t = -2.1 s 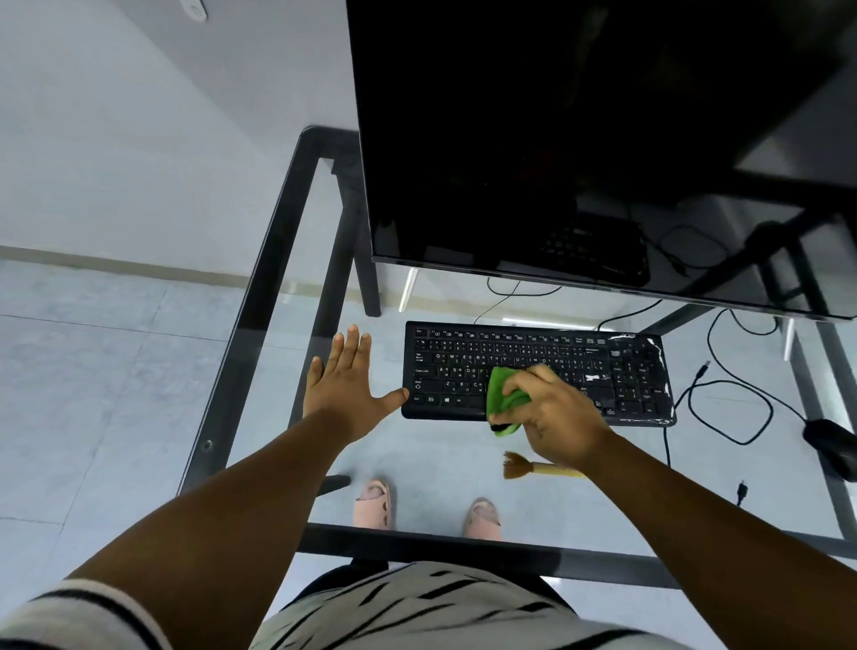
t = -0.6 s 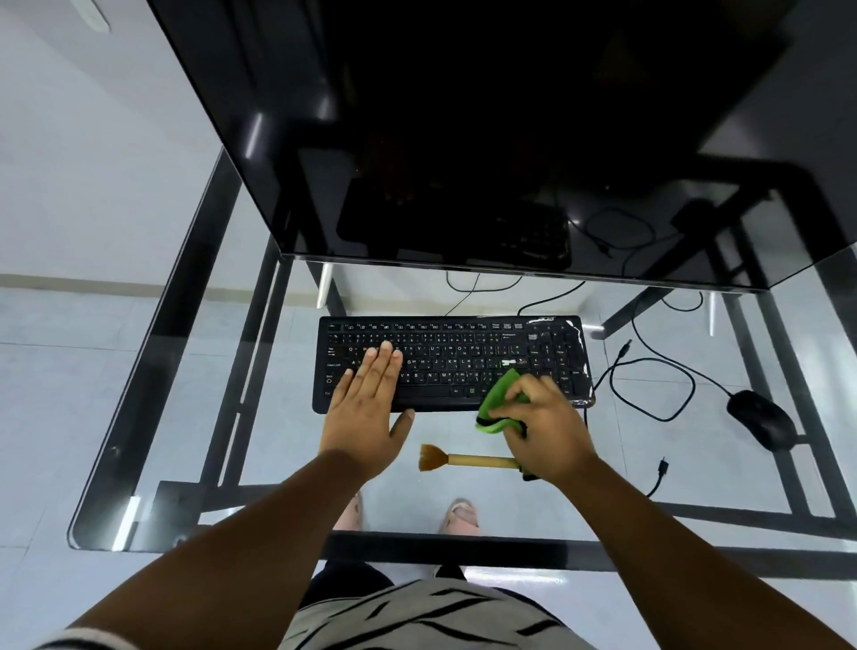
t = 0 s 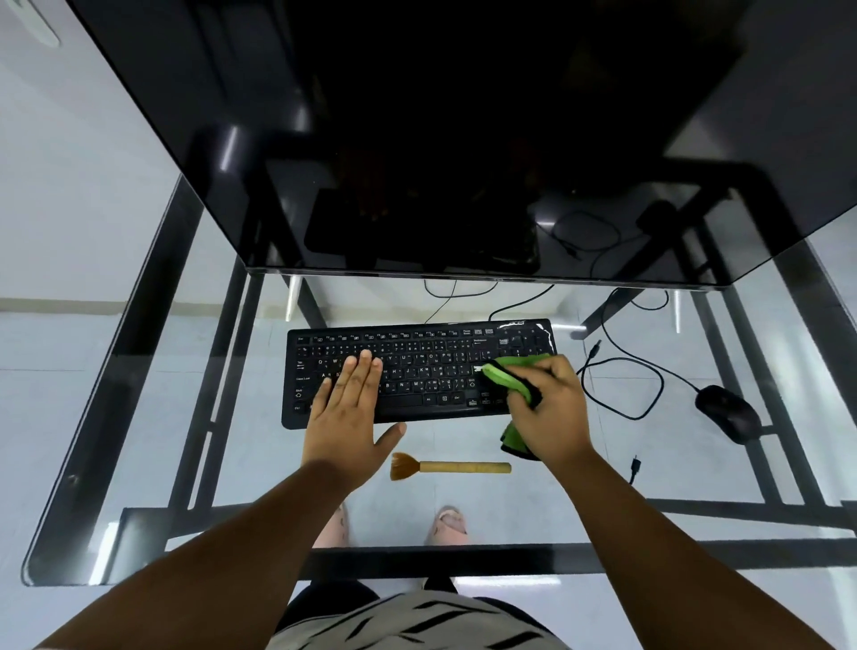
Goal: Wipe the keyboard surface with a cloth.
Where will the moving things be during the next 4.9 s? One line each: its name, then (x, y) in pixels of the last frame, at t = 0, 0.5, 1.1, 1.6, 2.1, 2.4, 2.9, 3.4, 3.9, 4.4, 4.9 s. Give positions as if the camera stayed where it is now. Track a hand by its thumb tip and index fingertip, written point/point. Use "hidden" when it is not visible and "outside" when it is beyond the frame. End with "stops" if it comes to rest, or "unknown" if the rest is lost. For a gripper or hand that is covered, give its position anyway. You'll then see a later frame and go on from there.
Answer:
green cleaning cloth: (517, 389) (504, 377) (515, 370) (496, 367) (499, 368) (496, 368) (485, 376) (510, 379) (539, 402) (564, 401) (571, 368)
left hand: (402, 416)/(371, 358) (412, 408)/(381, 349) (410, 410)/(381, 350) (412, 410)/(385, 352) (409, 410)/(384, 353) (409, 409)/(384, 354) (408, 411)/(384, 356) (410, 412)/(386, 356) (416, 413)/(400, 358) (426, 414)/(399, 361) (462, 407)/(427, 332)
right hand: (515, 390)/(507, 365) (500, 382)/(485, 361) (518, 371)/(501, 354) (502, 379)/(479, 362) (507, 380)/(481, 371) (505, 383)/(478, 374) (497, 392)/(471, 381) (533, 396)/(502, 385) (554, 426)/(524, 416) (579, 422)/(550, 407) (585, 381)/(555, 360)

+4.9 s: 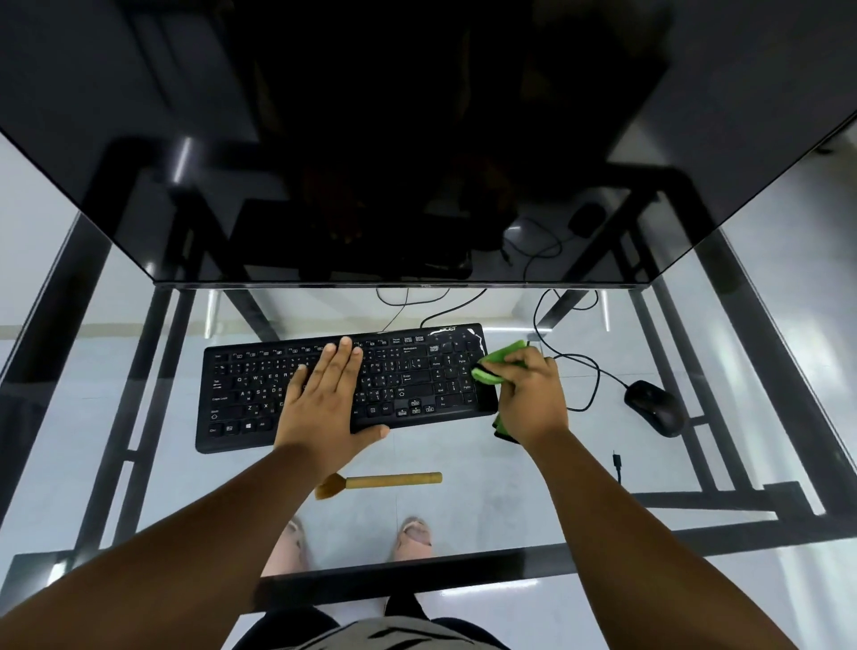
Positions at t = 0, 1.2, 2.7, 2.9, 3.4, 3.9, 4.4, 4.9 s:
green cleaning cloth: (501, 371) (489, 353) (446, 331) (448, 336) (443, 336) (441, 328) (433, 312) (407, 326)
left hand: (389, 418)/(351, 343) (387, 426)/(341, 330) (364, 423)/(323, 329) (355, 426)/(316, 331) (351, 424)/(309, 331) (351, 423)/(309, 333) (327, 430)/(286, 335) (309, 435)/(268, 338)
right hand: (516, 384)/(485, 364) (495, 357)/(479, 335) (456, 342)/(442, 324) (470, 353)/(446, 331) (454, 361)/(441, 331) (434, 345)/(446, 311) (445, 336)/(439, 302) (428, 364)/(401, 319)

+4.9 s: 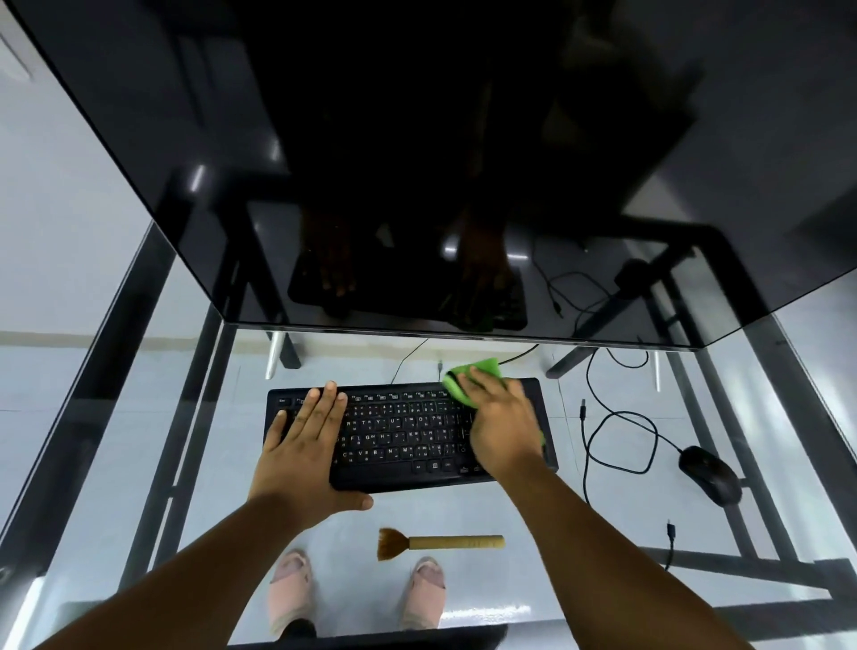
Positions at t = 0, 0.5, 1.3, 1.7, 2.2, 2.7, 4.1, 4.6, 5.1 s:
green cleaning cloth: (469, 379) (409, 381) (397, 381) (358, 382) (358, 383) (450, 386) (464, 458) (471, 469) (482, 475)
left hand: (376, 491)/(336, 386) (372, 490)/(323, 387) (318, 495)/(265, 395) (304, 495)/(252, 397) (294, 491)/(243, 400) (337, 484)/(306, 399) (379, 488)/(346, 404) (363, 471)/(334, 406) (366, 464)/(340, 406)
right hand: (490, 419)/(463, 371) (426, 414)/(392, 370) (410, 420)/(383, 366) (375, 419)/(343, 368) (369, 424)/(341, 369) (468, 432)/(440, 384) (483, 493)/(438, 475) (464, 449)/(479, 445) (466, 448)/(471, 432)

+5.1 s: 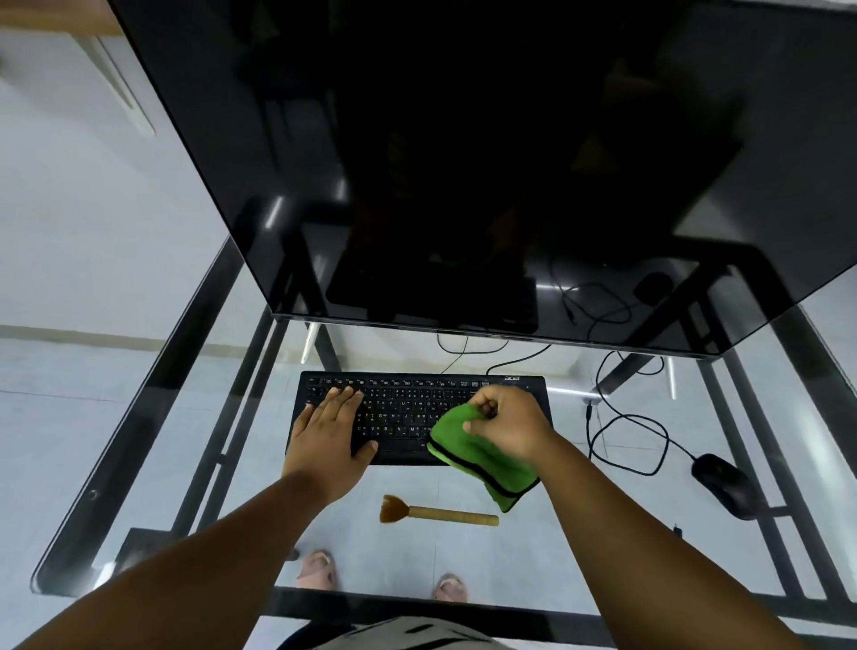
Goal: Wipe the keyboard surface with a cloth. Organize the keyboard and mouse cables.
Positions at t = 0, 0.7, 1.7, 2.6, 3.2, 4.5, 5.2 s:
green cleaning cloth: (478, 453) (421, 410) (351, 510) (371, 491) stops
black keyboard: (422, 418) (422, 418) (422, 418) (420, 417) (420, 417) (437, 367) (431, 365)
wooden-handled brush: (441, 515) (441, 515) (442, 522) (422, 527) stops
left hand: (374, 434)/(357, 383) (408, 430)/(410, 401) (353, 501)/(354, 470) (341, 433)/(311, 397) (346, 419)/(325, 385) (358, 393)/(356, 344) (353, 389)/(356, 342)
right hand: (465, 428)/(469, 413) (429, 385)/(437, 373) (422, 512)/(439, 509) (466, 452)/(507, 396) (479, 470)/(510, 392) (485, 408)/(519, 354) (485, 405)/(524, 357)

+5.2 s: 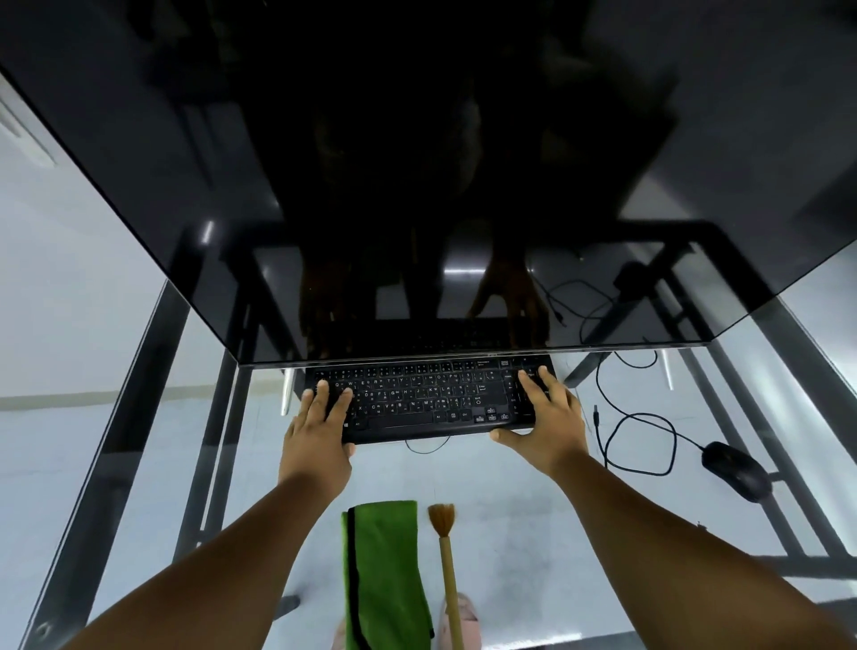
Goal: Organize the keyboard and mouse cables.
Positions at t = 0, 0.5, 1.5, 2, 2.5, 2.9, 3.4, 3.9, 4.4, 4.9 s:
black wired mouse: (737, 472) (737, 472) (762, 448) (726, 378) (739, 382) (750, 372) (794, 366) (817, 398) stops
black USB cable: (629, 465) (629, 465) (629, 465) (629, 465) (629, 465) (629, 465) (629, 465) (628, 488) (641, 475) (673, 428)
left hand: (346, 437)/(342, 384) (461, 434)/(440, 386) (554, 432)/(529, 387) (546, 429)/(522, 384) (541, 433)/(520, 387) (532, 426)/(506, 383) (528, 431)/(506, 385) (521, 441)/(509, 400) (512, 407)/(523, 396) (533, 364)/(538, 347)
right hand: (493, 431)/(525, 371) (590, 417)/(604, 384) (711, 459)/(715, 424) (642, 383)/(672, 383) (639, 394)/(670, 379) (637, 394)/(658, 386) (651, 394)/(660, 389) (660, 423)/(650, 419) (638, 388)/(640, 380) (653, 362)/(650, 334)

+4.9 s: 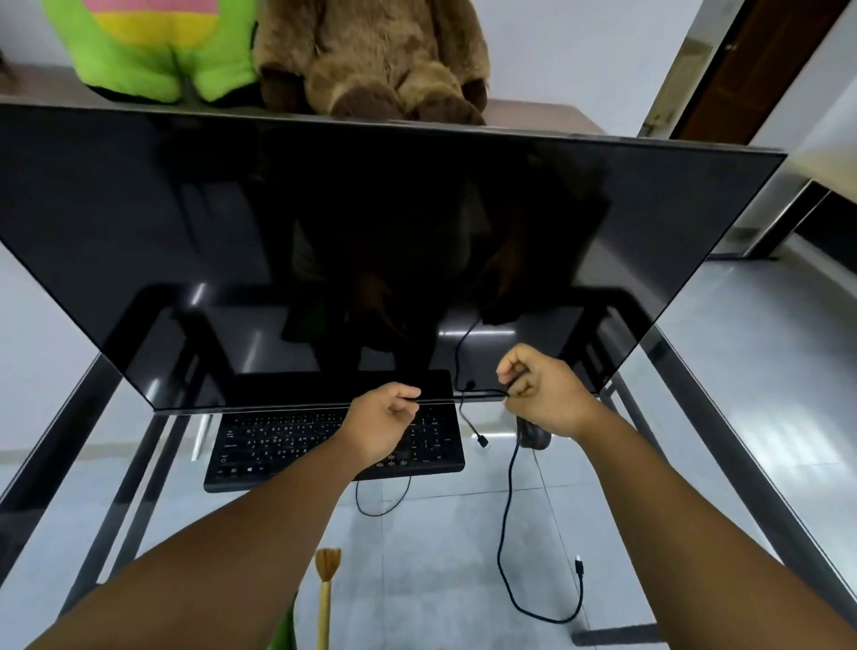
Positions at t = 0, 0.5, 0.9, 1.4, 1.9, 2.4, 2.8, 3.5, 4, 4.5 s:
black USB cable: (512, 462) (555, 447) (461, 397) (429, 451) (443, 422) (435, 421) (423, 454) (434, 447) (431, 442) (437, 429)
left hand: (411, 408)/(419, 393) (447, 402)/(446, 422) (440, 409)/(430, 435) (313, 401)/(339, 391) (381, 439)/(389, 441) (361, 386)/(385, 395) (316, 409)/(331, 394) (431, 414)/(451, 477) (415, 407)/(423, 434) (427, 395)/(435, 421)
right hand: (508, 405)/(501, 380) (513, 369)/(512, 354) (475, 390)/(486, 406) (441, 455)/(434, 462) (460, 417)/(460, 423) (463, 415)/(459, 431) (485, 460)/(480, 480) (464, 378)/(460, 391) (470, 413)/(465, 415) (484, 393)/(474, 403)

